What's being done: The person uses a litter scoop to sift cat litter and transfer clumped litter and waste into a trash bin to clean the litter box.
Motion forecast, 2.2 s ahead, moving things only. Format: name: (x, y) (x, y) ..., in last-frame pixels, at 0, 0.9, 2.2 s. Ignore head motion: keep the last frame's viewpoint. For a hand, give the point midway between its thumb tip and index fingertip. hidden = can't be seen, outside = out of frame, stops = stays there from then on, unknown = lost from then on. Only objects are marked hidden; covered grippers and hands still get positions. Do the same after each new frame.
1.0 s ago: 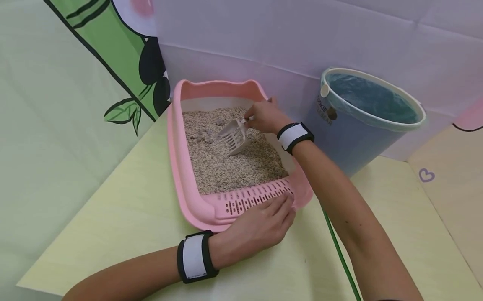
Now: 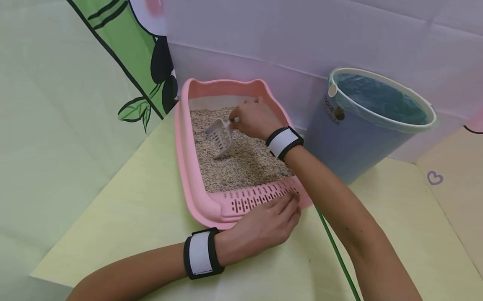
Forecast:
white slotted litter scoop: (220, 137) (247, 128) (255, 112)
right hand: (222, 127) (262, 125) (275, 108)

